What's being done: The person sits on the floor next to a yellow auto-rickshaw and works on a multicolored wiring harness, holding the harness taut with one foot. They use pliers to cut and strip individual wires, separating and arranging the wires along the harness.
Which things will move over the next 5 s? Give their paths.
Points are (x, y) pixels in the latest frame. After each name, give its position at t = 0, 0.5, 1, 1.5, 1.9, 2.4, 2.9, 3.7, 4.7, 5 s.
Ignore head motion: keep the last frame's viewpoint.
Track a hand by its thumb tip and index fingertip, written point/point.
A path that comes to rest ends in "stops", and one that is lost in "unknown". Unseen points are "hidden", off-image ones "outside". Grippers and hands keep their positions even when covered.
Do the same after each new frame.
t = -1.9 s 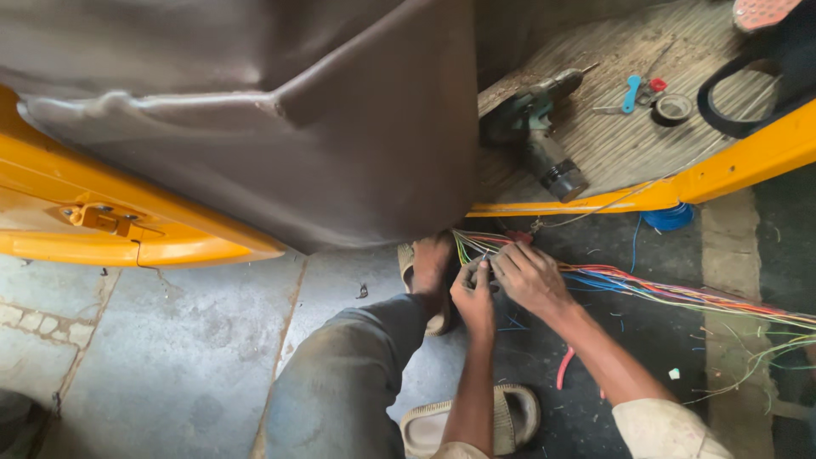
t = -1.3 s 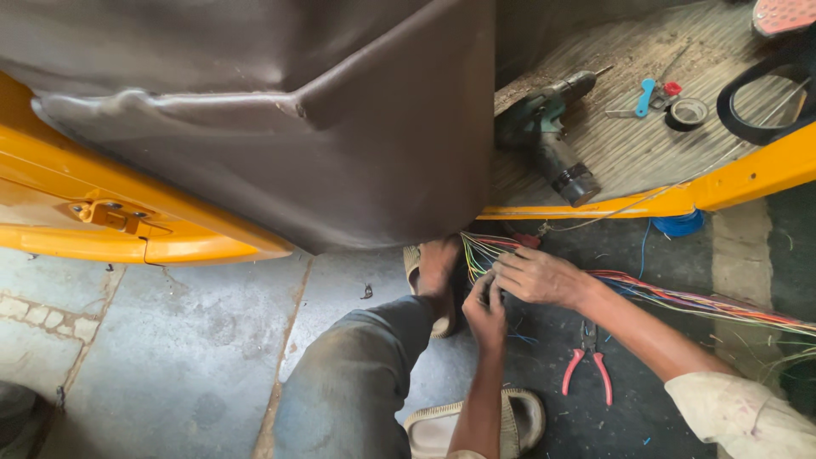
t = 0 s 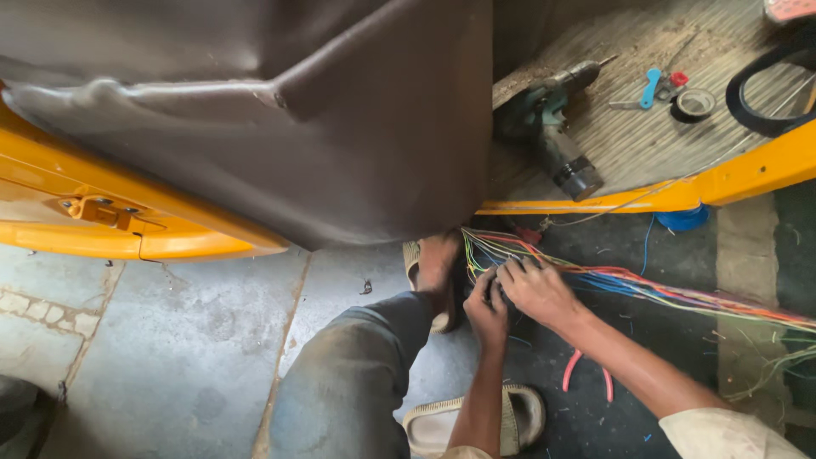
red-handled pliers: (587, 362) (587, 362) (587, 362) (587, 362) (587, 362) (585, 348) (551, 295) (563, 358) (575, 394) (575, 394)
multicolored wiring harness: (650, 289) (650, 289) (652, 292) (654, 291) (662, 292) (671, 293) (662, 291) (673, 293) (672, 294) (681, 298)
blue wire strand: (609, 293) (609, 293) (609, 293) (609, 293) (609, 293) (609, 293) (609, 293) (609, 293) (692, 325) (711, 323)
light green wire strand: (759, 380) (759, 380) (759, 380) (759, 380) (759, 380) (759, 380) (759, 380) (759, 380) outside outside
left hand: (493, 282)/(495, 268) (495, 279)/(495, 267) (495, 279)/(498, 269) (496, 279)/(497, 266) (497, 279)/(497, 268) (500, 280)/(497, 270) (499, 280)/(496, 271) (496, 278)/(493, 269) (509, 271)/(511, 270) (511, 269)/(510, 274)
right hand: (508, 275)/(509, 269) (509, 265)/(513, 268) (510, 273)/(513, 274) (513, 274)/(512, 277) (521, 289)/(521, 298) (572, 353)/(586, 356) (571, 318)/(564, 295) (559, 366)/(566, 345) outside outside

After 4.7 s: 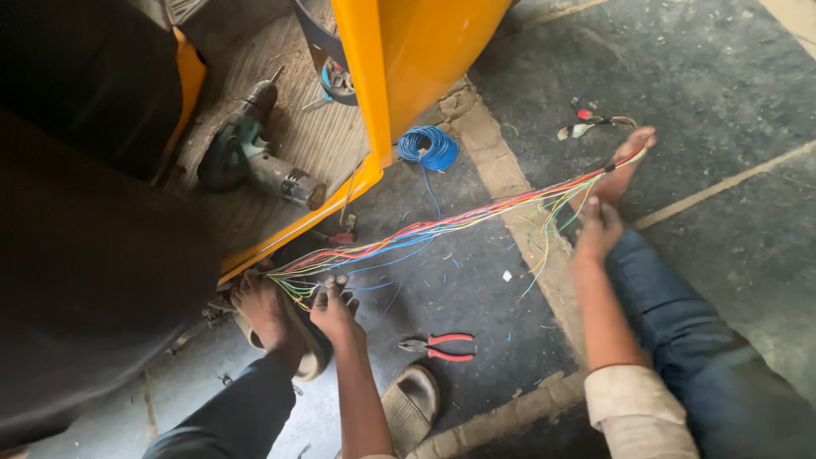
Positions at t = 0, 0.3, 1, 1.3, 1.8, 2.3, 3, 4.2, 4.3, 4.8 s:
blue wire strand: (376, 284) (379, 280) (389, 279) (391, 279) (391, 280) (393, 279) (434, 258) (462, 336) stops
light green wire strand: (570, 219) (561, 237) (574, 236) (617, 203) (563, 231) (537, 244) (533, 259) stops
left hand: (332, 283)/(334, 281) (331, 282)/(333, 286) (330, 277)/(333, 276) (330, 279)/(332, 277) (337, 279)/(338, 279) (342, 277)/(343, 279) (417, 257)/(415, 252) (437, 244)/(434, 259) (447, 223)/(436, 225) (467, 239)/(464, 230)
right hand: (593, 199)/(592, 203) (608, 187)/(603, 196) (620, 222)/(621, 218) (634, 218)/(633, 215) (552, 252)/(549, 249) (489, 275)/(489, 277) (452, 238)/(452, 237) (455, 243)/(450, 241) (454, 243)/(450, 243) (458, 248)/(454, 247)

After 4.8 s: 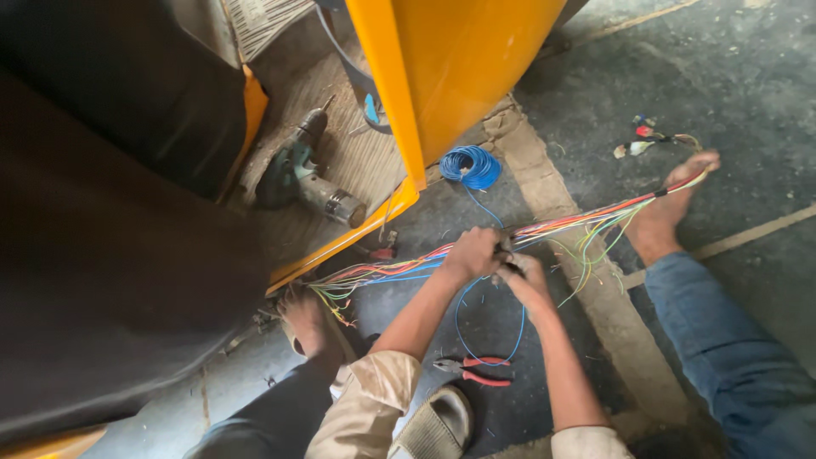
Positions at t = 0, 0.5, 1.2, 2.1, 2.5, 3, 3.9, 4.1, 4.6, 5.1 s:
red-handled pliers: (472, 370) (472, 370) (472, 370) (472, 370) (472, 370) (472, 370) (472, 370) (472, 370) (486, 329) (502, 290)
blue wire strand: (495, 361) (495, 357) (491, 336) (489, 333) (484, 333) (485, 331) (485, 333) (539, 288) (532, 297) (546, 317)
left hand: (506, 260)/(504, 250) (497, 248)/(499, 239) (476, 253)/(479, 249) (474, 250)/(482, 248) (472, 249)/(478, 248) (481, 247)/(484, 244) (481, 245)/(483, 244) (482, 244)/(485, 244) (483, 248)/(486, 248) (484, 253)/(488, 252)
right hand: (498, 269)/(494, 267) (491, 272)/(492, 261) (501, 250)/(505, 245) (503, 248)/(504, 240) (500, 246)/(501, 236) (503, 248)/(500, 236) (502, 260)/(503, 256) (475, 338)/(477, 326) (478, 332)/(480, 330) (494, 293)/(486, 292)

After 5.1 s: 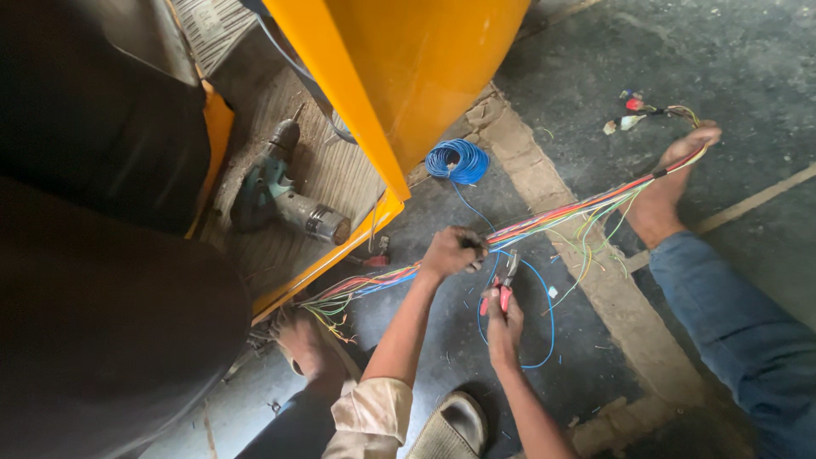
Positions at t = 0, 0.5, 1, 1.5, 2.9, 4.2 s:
red-handled pliers: (502, 288) (500, 280) (504, 281) (508, 296) (501, 321) (486, 341)
multicolored wiring harness: (495, 238) (496, 238) (495, 238) (496, 240) (487, 261) (487, 261)
blue wire strand: (551, 312) (565, 319) (559, 322) (555, 325) (558, 317) (536, 279)
left hand: (480, 252)/(483, 250) (484, 258)/(485, 256) (485, 259)/(487, 257) (487, 261)/(488, 260) (482, 305)/(490, 298) (488, 307)/(479, 305)
right hand: (494, 292)/(486, 290) (493, 280)/(506, 266) (496, 281)/(500, 273) (498, 295)/(493, 296) (494, 323)/(503, 308) (569, 289)/(566, 303)

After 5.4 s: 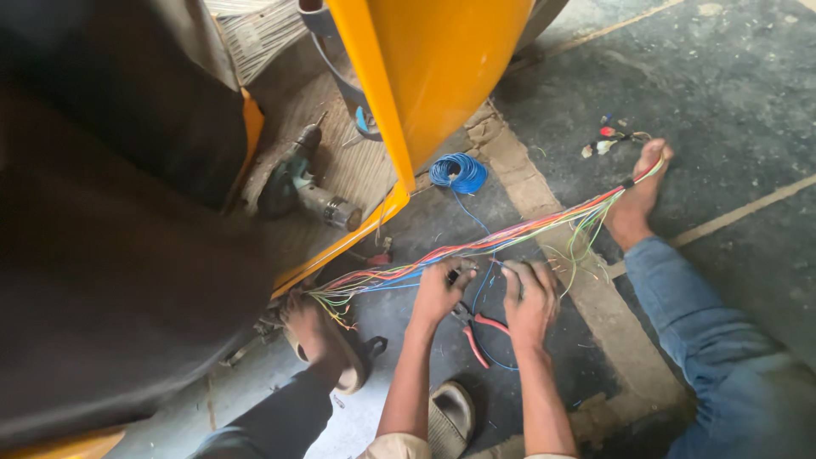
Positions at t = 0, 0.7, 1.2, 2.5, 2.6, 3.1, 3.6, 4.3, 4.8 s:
blue wire strand: (486, 283) (486, 274) (534, 309) stops
light green wire strand: (573, 273) (570, 275) (566, 292) (565, 301) (565, 301) (567, 299) (568, 300) (564, 297) (566, 293)
left hand: (473, 274)/(473, 264) (475, 279)/(475, 272) (479, 305)/(484, 299) (479, 317)/(488, 311) (480, 318)/(490, 310) (481, 314)/(491, 308) (481, 312)/(491, 307) (481, 311)/(488, 306) (477, 305)/(488, 299)
right hand: (507, 270)/(511, 262) (496, 276)/(499, 267) (494, 315)/(497, 309) (491, 322)/(497, 310) (489, 324)/(496, 312) (495, 323)/(497, 321) (491, 327)/(492, 325) (485, 317)/(491, 316) (490, 320)/(489, 315)

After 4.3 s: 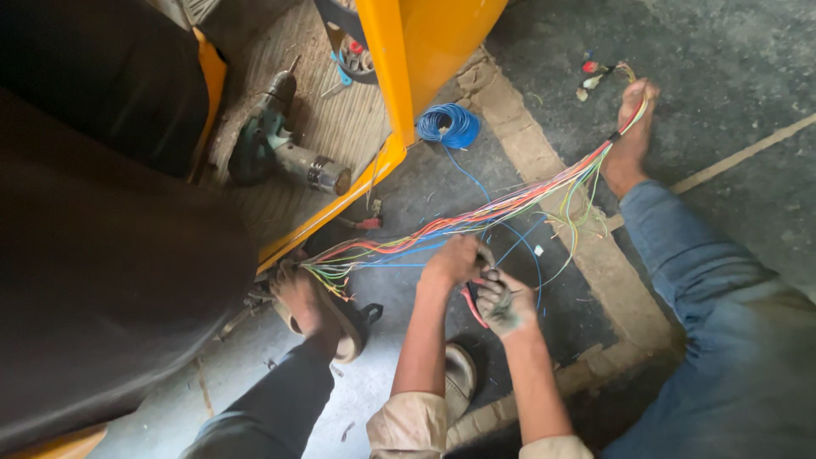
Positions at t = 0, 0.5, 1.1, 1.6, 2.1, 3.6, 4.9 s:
red-handled pliers: (473, 298) (473, 298) (473, 298) (469, 291) (492, 294) (499, 292) (500, 286)
left hand: (482, 270)/(489, 264) (478, 264)/(489, 257) (480, 262)/(488, 254) (480, 259)/(488, 252) (479, 254)/(489, 250) (477, 253)/(486, 245) (475, 250)/(484, 243)
right hand: (488, 276)/(494, 274) (491, 278)/(490, 273) (489, 269)/(485, 273) (465, 298)/(489, 278) (482, 299)/(486, 296) (495, 315)/(506, 291) (495, 303)/(506, 284)

